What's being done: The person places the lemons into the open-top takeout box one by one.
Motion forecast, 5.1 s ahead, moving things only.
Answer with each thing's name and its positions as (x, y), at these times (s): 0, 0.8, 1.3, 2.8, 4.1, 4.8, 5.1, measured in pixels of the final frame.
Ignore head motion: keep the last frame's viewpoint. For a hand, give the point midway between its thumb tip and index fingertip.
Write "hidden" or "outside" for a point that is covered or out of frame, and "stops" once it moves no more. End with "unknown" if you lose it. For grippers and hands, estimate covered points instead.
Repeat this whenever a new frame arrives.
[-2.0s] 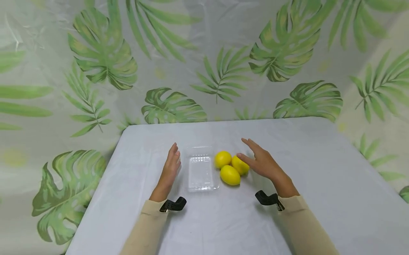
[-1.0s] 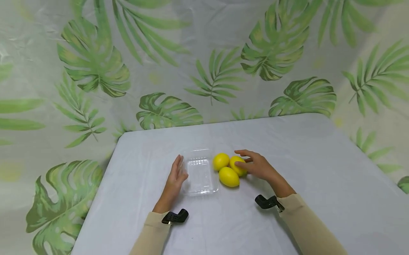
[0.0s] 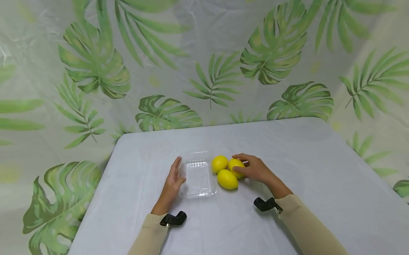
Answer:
yellow lemon: (236, 168) (237, 161) (229, 157) (196, 174) (192, 185) stops
right hand: (236, 162) (236, 155) (228, 152) (195, 170) (192, 181) (193, 181) (195, 179)

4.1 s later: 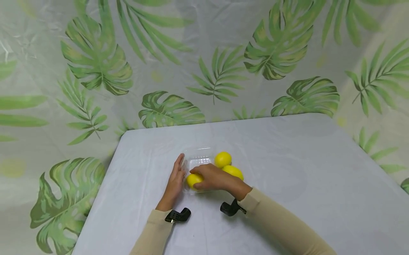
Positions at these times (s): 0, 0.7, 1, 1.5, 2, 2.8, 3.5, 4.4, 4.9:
right hand: (196, 178) (196, 178) (199, 176) (212, 165) (227, 162) (231, 169) stops

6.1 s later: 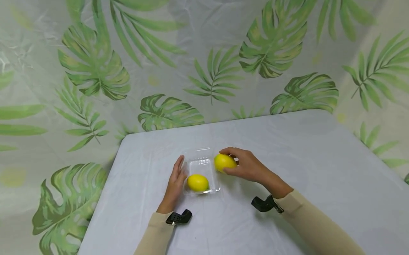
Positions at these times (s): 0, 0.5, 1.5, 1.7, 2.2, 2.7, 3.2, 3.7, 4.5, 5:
yellow lemon: (225, 164) (217, 162) (203, 163) (202, 163) (202, 166) stops
right hand: (224, 161) (217, 159) (202, 162) (202, 163) (201, 166) (201, 169) (201, 170) stops

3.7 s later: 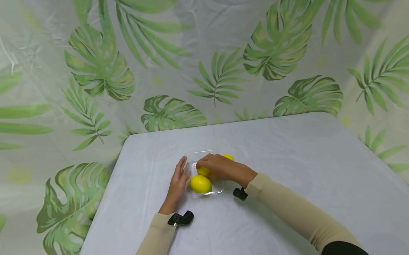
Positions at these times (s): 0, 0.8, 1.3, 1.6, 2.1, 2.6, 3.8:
right hand: (205, 173) (205, 173) (206, 173) (205, 172) (208, 166) (220, 158) (223, 163)

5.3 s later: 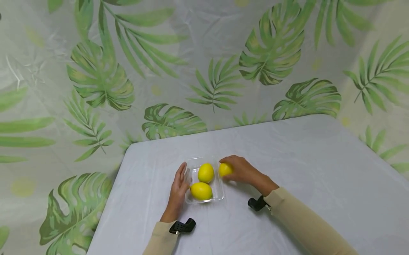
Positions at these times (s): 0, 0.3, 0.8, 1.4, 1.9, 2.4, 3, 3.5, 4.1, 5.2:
yellow lemon: (226, 169) (228, 167) (231, 158) (218, 154) (207, 158) (194, 166) (195, 170) stops
right hand: (224, 169) (227, 165) (228, 157) (215, 155) (206, 158) (194, 166) (194, 170) stops

